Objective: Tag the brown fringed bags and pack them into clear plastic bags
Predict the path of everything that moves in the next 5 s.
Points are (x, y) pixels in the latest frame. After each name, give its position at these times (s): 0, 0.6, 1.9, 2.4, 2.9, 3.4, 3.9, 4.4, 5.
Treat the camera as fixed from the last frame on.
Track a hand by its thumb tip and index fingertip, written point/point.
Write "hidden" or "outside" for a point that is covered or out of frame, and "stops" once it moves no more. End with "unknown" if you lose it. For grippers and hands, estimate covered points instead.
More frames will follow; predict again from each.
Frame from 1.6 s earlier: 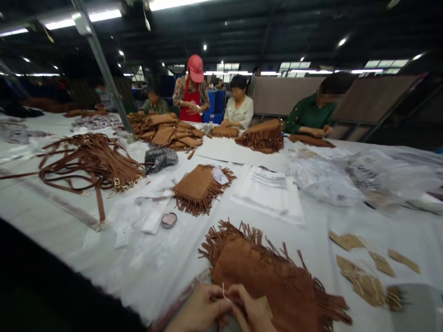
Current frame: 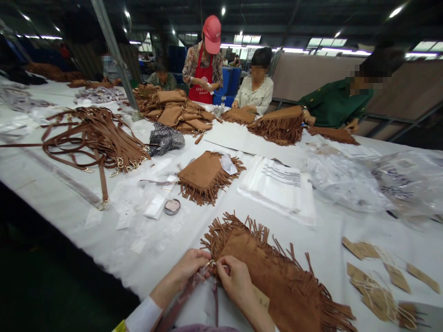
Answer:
brown fringed suede bag: (270, 277) (268, 276) (261, 259) (267, 270) (267, 270) (267, 270) (267, 270) (269, 275) (275, 288)
kraft paper hang tag with string: (261, 299) (257, 296) hidden (216, 274) (217, 261) (221, 261) (221, 253) (204, 225) (221, 254)
left hand: (214, 262)/(214, 262) (213, 268)/(212, 271) (217, 255)/(218, 261) (207, 240)/(205, 246) (208, 247)/(208, 243) (222, 261)/(229, 263) (217, 243)/(215, 244) (187, 220)/(184, 221) (204, 281)/(207, 289)
right hand: (220, 262)/(217, 271) (216, 262)/(212, 270) (221, 250)/(220, 260) (229, 278)/(218, 266) (231, 264)/(225, 261) (225, 252)/(221, 262) (230, 244)/(227, 251) (236, 295)/(233, 277) (255, 290)/(246, 279)

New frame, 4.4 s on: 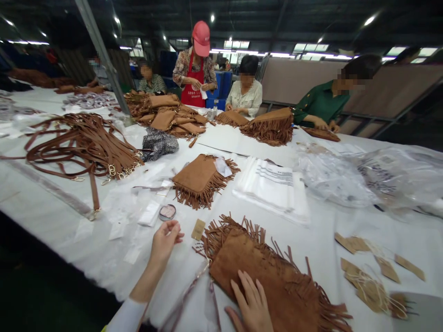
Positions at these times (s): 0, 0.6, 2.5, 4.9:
brown fringed suede bag: (267, 277) (272, 289) (249, 313) (270, 281)
kraft paper hang tag with string: (199, 230) (216, 259) stops
left hand: (183, 225)/(180, 227) (201, 287)/(205, 296) (209, 293)/(213, 276) (232, 239)/(237, 229)
right hand: (235, 299)/(231, 281) (253, 292)/(244, 282) outside/(289, 330) (328, 301)/(328, 277)

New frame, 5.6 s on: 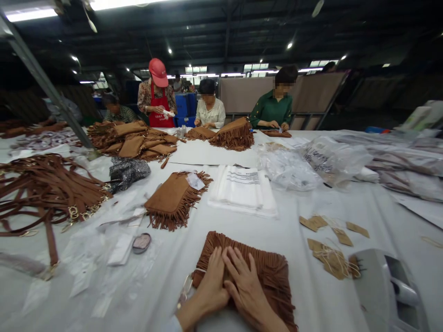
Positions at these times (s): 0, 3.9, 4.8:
brown fringed suede bag: (244, 279) (243, 248) (243, 248)
small translucent printed label: (195, 181) (226, 225) (242, 257)
left hand: (226, 283)/(225, 252) (226, 218)/(225, 221) (235, 223)/(229, 225)
right hand: (228, 281)/(226, 256) (239, 257)/(245, 235) (241, 253)/(241, 256)

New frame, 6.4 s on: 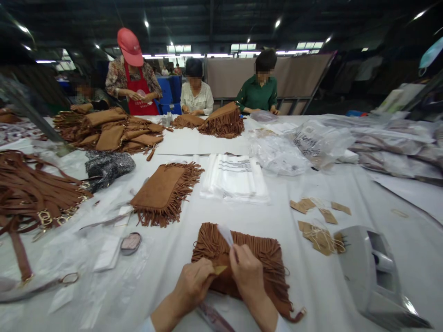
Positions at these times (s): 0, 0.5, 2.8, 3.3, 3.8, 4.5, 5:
brown fringed suede bag: (239, 265) (241, 271) hidden (242, 237) stops
small translucent printed label: (227, 237) (221, 282) hidden hidden hidden hidden hidden
left hand: (210, 272)/(215, 276) (229, 250)/(229, 229) unknown
right hand: (234, 248)/(230, 249) outside/(231, 327) (259, 196)/(257, 200) (242, 185)/(243, 185) (243, 178)/(244, 184) (271, 174)/(268, 177) (278, 184)/(282, 185)

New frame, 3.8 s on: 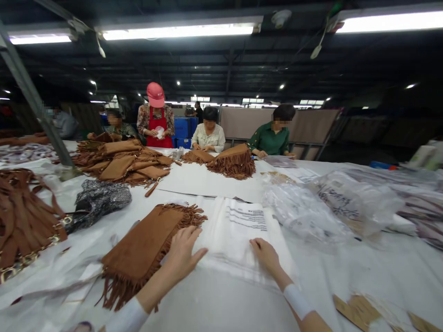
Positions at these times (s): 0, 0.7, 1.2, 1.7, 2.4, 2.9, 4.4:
clear plastic bag with printed text: (234, 235) (245, 241) (248, 251) (236, 265) (237, 327) outside outside
left hand: (202, 248)/(201, 229) (208, 221)/(215, 220) (207, 231)/(204, 231) (189, 259)/(177, 269) outside outside unknown
right hand: (252, 240)/(253, 248) (291, 243)/(287, 246) (308, 273)/(313, 274) outside outside outside unknown

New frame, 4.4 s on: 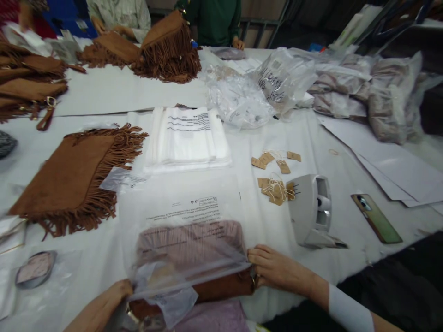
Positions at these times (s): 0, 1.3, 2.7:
brown fringed suede bag: (192, 267) (187, 241) (183, 248)
clear plastic bag with printed text: (186, 235) (187, 232) (182, 255)
right hand: (254, 282)/(255, 278) (244, 268)/(236, 257) (235, 261)/(223, 250)

